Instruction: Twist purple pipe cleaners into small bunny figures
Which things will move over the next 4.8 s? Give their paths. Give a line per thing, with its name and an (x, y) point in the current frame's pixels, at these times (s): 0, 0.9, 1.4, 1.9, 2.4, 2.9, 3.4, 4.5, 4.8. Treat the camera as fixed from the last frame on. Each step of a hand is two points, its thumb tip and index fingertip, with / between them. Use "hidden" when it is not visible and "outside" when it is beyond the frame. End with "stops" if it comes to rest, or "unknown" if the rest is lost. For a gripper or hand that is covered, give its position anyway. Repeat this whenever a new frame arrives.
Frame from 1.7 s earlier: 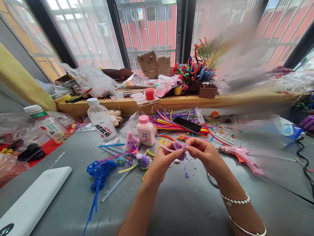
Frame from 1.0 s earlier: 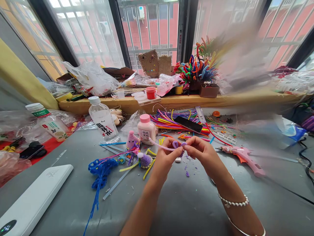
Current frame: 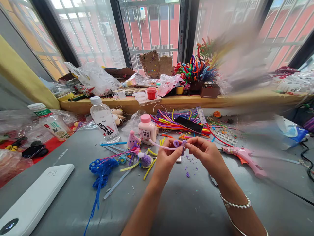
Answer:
left hand: (184, 146)/(181, 147) (184, 146)/(183, 141) (183, 146)/(182, 141) (184, 146)/(183, 143) (185, 145)/(181, 140) (184, 147)/(180, 142) (182, 145)/(178, 140) stops

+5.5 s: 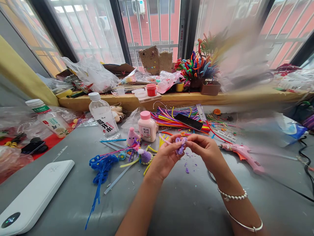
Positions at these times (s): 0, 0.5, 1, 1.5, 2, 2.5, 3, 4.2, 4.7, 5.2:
purple and pale pink pipe cleaner piece: (181, 144) (179, 142) (180, 139) (181, 139) (182, 139) (183, 139) (186, 137) (182, 140) stops
left hand: (182, 143)/(180, 136) (182, 141)/(176, 135) (184, 143)/(178, 132) (184, 142)/(182, 138) (186, 143)/(183, 138) (184, 141)/(181, 139) (181, 140)/(182, 140) (186, 146)/(182, 154) (184, 143)/(184, 143) (184, 143)/(182, 149)
right hand: (185, 143)/(185, 145) (185, 140)/(185, 142) (187, 139)/(189, 141) (187, 138)/(188, 140) (187, 139)/(189, 140) (188, 138)/(186, 141) (190, 136)/(189, 138) (185, 139)/(184, 141) (189, 136)/(187, 138) (187, 137)/(185, 139)

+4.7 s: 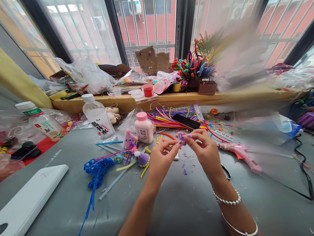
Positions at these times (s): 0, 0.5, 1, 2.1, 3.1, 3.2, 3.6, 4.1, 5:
purple and pale pink pipe cleaner piece: (181, 138) (181, 139) (188, 143) (184, 142) (178, 144) (178, 144) (178, 140) (177, 139) (174, 142)
left hand: (181, 144)/(181, 144) (181, 145)/(179, 150) (180, 143)/(181, 143) (179, 145)/(183, 143) (179, 142)/(179, 140) (179, 141)/(179, 139) (182, 145)/(176, 137) (179, 144)/(175, 138) (180, 143)/(178, 141)
right hand: (186, 137)/(184, 139) (184, 138)/(182, 140) (189, 139)/(185, 139) (187, 139)/(184, 139) (182, 142)/(180, 142) (182, 141)/(179, 141) (182, 139)/(182, 139) (185, 136)/(181, 139) (182, 143)/(180, 143)

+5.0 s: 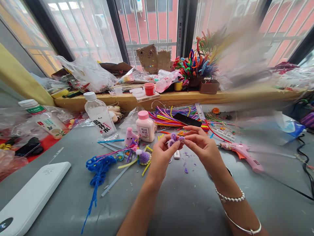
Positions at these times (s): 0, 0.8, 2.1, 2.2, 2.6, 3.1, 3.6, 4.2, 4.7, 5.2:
left hand: (182, 142)/(179, 139) (180, 141)/(178, 139) (182, 142)/(179, 140) (182, 142)/(179, 140) (183, 143)/(181, 140) (182, 143)/(181, 140) (182, 142)/(175, 135) (183, 144)/(174, 138) (177, 144)/(175, 134) (180, 141)/(174, 135)

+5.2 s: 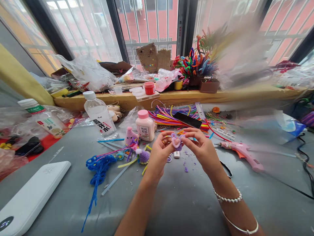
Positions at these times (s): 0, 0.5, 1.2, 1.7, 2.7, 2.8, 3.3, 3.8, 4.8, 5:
left hand: (180, 140)/(174, 134) (178, 139)/(176, 134) (177, 138)/(177, 133) (177, 137)/(177, 134) (173, 137)/(171, 136) (172, 137)/(171, 136) (177, 139)/(172, 134) (180, 144)/(182, 137) (177, 138)/(182, 143) (172, 137)/(183, 142)
right hand: (183, 139)/(182, 137) (180, 144)/(178, 141) (184, 142)/(182, 138) (187, 137)/(187, 136) (182, 146)/(184, 143) (186, 144)/(188, 142) (186, 143)/(181, 142) (185, 137)/(187, 133) (182, 141)/(182, 143) (183, 140)/(182, 142)

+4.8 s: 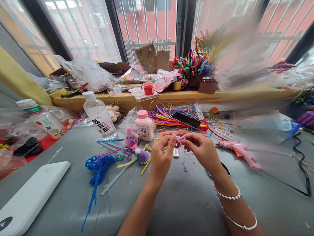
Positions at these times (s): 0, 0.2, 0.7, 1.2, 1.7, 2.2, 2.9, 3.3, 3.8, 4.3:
purple and pale pink pipe cleaner piece: (178, 139) (177, 140) (178, 136) (177, 135) (175, 135) (177, 136) (175, 140) (176, 140) (177, 139) (171, 135)
left hand: (175, 138)/(181, 143) (171, 136)/(182, 141) (177, 139)/(175, 129) (179, 138)/(177, 133) (177, 138)/(177, 134) (177, 137)/(178, 137) (175, 137)/(177, 137) (175, 138)/(176, 136) (177, 139)/(179, 137) (172, 137)/(171, 135)
right hand: (181, 140)/(181, 142) (182, 139)/(180, 142) (182, 138)/(181, 140) (181, 137)/(179, 138) (181, 137)/(183, 138) (187, 135)/(182, 136) (185, 141)/(179, 142) (183, 144)/(176, 145) (184, 140)/(177, 139) (179, 139)/(178, 139)

